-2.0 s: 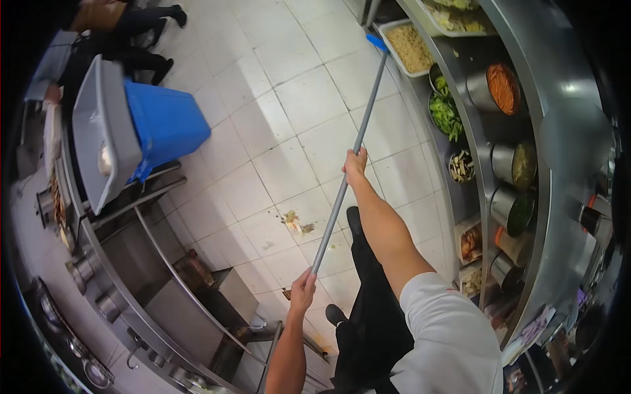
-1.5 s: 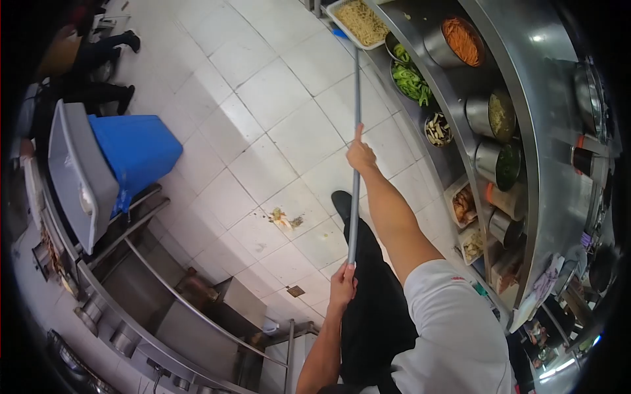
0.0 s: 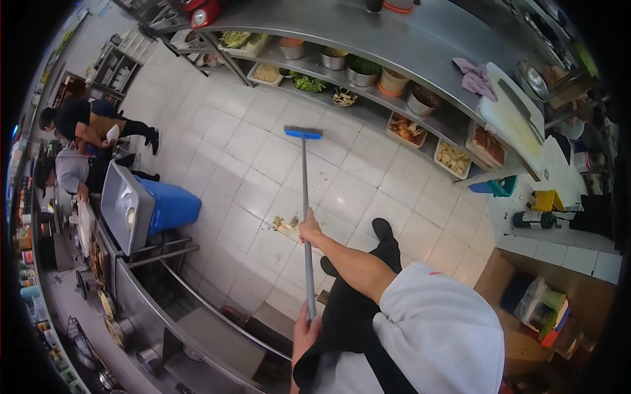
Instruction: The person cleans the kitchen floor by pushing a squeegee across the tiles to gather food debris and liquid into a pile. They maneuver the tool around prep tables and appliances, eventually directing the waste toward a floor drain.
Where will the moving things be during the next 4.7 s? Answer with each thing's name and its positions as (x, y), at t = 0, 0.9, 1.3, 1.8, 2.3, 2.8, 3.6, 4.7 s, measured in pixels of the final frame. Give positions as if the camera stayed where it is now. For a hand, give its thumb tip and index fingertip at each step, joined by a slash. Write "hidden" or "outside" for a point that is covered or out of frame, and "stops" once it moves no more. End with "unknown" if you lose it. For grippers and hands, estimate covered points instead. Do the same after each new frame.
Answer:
blue floor squeegee with long grey handle: (306, 200) (402, 206) (430, 259) (387, 309) (451, 361) (507, 290) (523, 257) (517, 255)
left hand: (317, 316)/(307, 299) (399, 282)/(392, 269) (393, 318)/(389, 305) (340, 391)/(331, 377) (434, 359)/(433, 348) (491, 261)/(487, 254) (507, 246)/(501, 242) (493, 247)/(489, 235)
right hand: (301, 224)/(309, 208) (387, 246)/(399, 225) (403, 286)/(419, 271) (340, 332)/(350, 318) outside (541, 342)/(533, 343) (565, 267)/(559, 278) (536, 296)/(533, 293)

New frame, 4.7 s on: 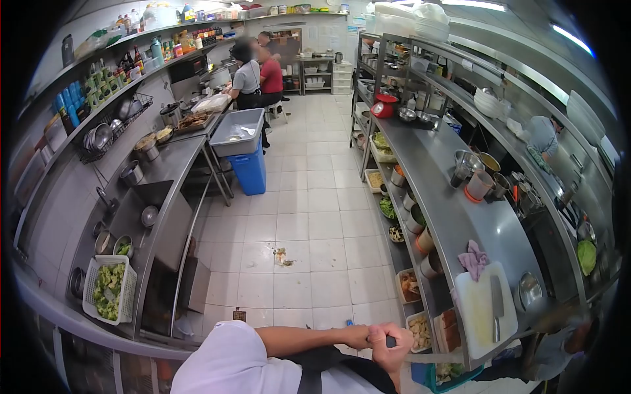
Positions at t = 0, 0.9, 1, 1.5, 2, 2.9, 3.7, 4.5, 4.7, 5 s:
blue floor squeegee with long grey handle: (388, 341) (324, 297) (311, 274) (259, 216) (270, 238) (245, 229) (293, 212) (334, 312) (339, 294) (336, 268)
pile of food scraps: (282, 257) (282, 257) (282, 257) (282, 257) (282, 257) (282, 257) (282, 257) (298, 283) (318, 301) (318, 301)
left hand: (378, 347)/(384, 342) (336, 316)/(334, 311) (327, 296)/(326, 292) (273, 226)/(268, 221) (285, 266)/(287, 259) (261, 249)/(259, 249) (307, 231)/(306, 226) (336, 320)/(335, 317) (341, 305)/(341, 303) (340, 285)/(341, 284)
right hand: (372, 327)/(373, 335) (307, 299)/(322, 301) (282, 257)/(298, 262) (251, 205)/(254, 213) (249, 218)/(253, 223) (237, 203)/(243, 211) (288, 188)/(288, 200) (336, 308)/(336, 325) (351, 288)/(346, 305) (346, 246)/(342, 264)

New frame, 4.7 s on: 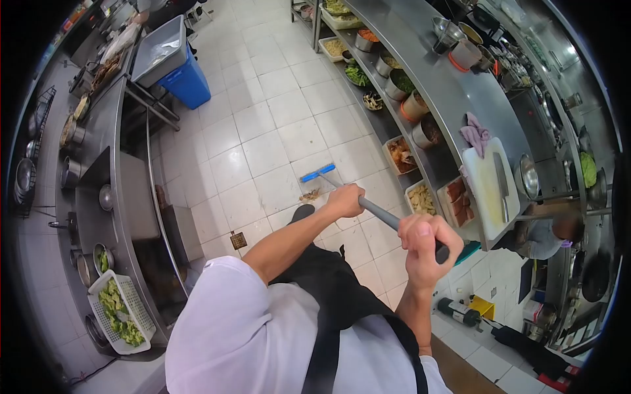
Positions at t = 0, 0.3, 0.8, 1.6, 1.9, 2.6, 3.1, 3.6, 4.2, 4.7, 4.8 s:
blue floor squeegee with long grey handle: (369, 206) (350, 170) (325, 111) (356, 167) (366, 156) (299, 146) (318, 214) (378, 275) (222, 268) (206, 269) (212, 273)
pile of food scraps: (311, 195) (311, 195) (311, 195) (311, 195) (311, 195) hidden hidden (335, 246) (268, 276) stops
left hand: (358, 207)/(357, 204) (347, 181)/(348, 180) (328, 128)/(329, 124) (358, 190)/(360, 187) (366, 173)/(372, 164) (308, 164)/(308, 162) (316, 212)/(313, 205) (371, 258)/(366, 255) (242, 248)/(233, 243) (228, 254)/(225, 253) (240, 257)/(237, 255)
right hand: (421, 222)/(416, 243) (394, 156)/(391, 183) (349, 88)/(345, 105) (398, 151)/(392, 180) (384, 156)/(375, 170) (329, 130)/(326, 149) (347, 236)/(348, 246) (422, 314)/(423, 322) (225, 311)/(237, 320) (180, 297)/(189, 304) (183, 309)/(191, 316)

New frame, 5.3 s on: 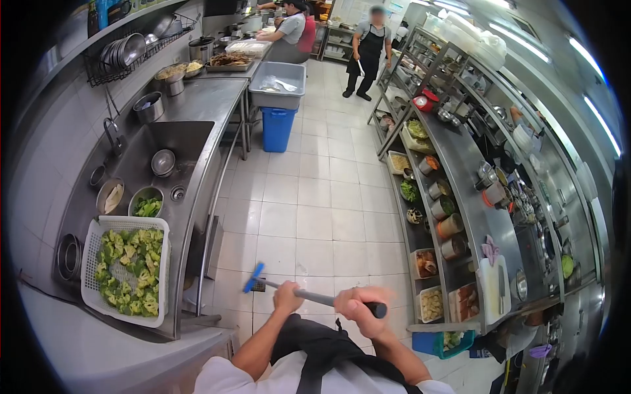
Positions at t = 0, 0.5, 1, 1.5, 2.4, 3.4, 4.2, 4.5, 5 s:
blue floor squeegee with long grey handle: (306, 295) (304, 304) (329, 301) (330, 297) (348, 310) (348, 314) (350, 311) (342, 310) (349, 311)
left hand: (302, 292)/(296, 293) (296, 300)/(291, 301) (318, 300)/(315, 297) (323, 298)/(318, 294) (340, 309)/(335, 307) stops
right hand: (347, 302)/(352, 315) (331, 312)/(341, 319) (367, 313)/(377, 324) (364, 307)/(367, 318) (380, 321)/(386, 333) (378, 330)/(385, 340) (381, 324)/(387, 334) unknown

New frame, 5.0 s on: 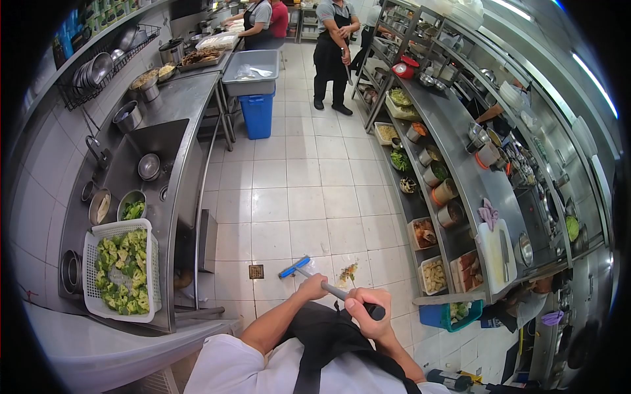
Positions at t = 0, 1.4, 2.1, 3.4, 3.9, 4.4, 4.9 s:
blue floor squeegee with long grey handle: (330, 289) (319, 286) (280, 302) (277, 271) (287, 274) (254, 271) (294, 290)
left hand: (329, 290)/(324, 288) (324, 287)/(320, 285) (295, 301)/(289, 301) (281, 271)/(278, 267) (289, 279)/(287, 276) (263, 272)/(257, 267) (304, 295)/(300, 293)
right hand: (348, 301)/(359, 313) (366, 310)/(371, 313) (305, 307)/(319, 316) (320, 280)/(325, 292) (328, 276)/(331, 288) (272, 284)/(280, 292) (315, 301)/(329, 311)

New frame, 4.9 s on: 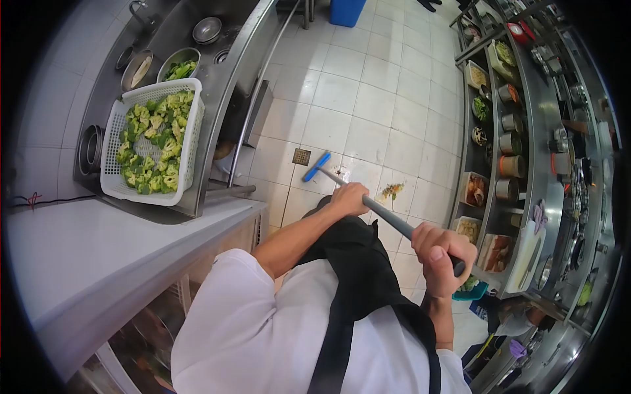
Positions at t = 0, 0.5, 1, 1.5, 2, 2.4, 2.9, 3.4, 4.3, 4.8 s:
blue floor squeegee with long grey handle: (373, 205) (397, 202) (381, 174) (411, 236) (489, 273) (450, 225) (480, 258) (433, 200) (476, 229) (493, 268)
left hand: (365, 207)/(361, 204) (388, 208)/(384, 199) (363, 174)/(361, 168) (386, 229)/(382, 225) (463, 263)/(459, 259) (423, 214)/(420, 207) (455, 254)/(452, 251) (407, 194)/(404, 183) (454, 224)/(452, 215) (469, 260)/(468, 258)
right hand: (435, 249)/(435, 262) (466, 245)/(457, 259) (460, 212)/(451, 225) (471, 266)/(465, 276) (534, 306)/(526, 311) (501, 256)/(493, 264) (534, 302)/(527, 307) (481, 225)/(476, 235) (511, 263)/(505, 273) (534, 311)/(527, 317)

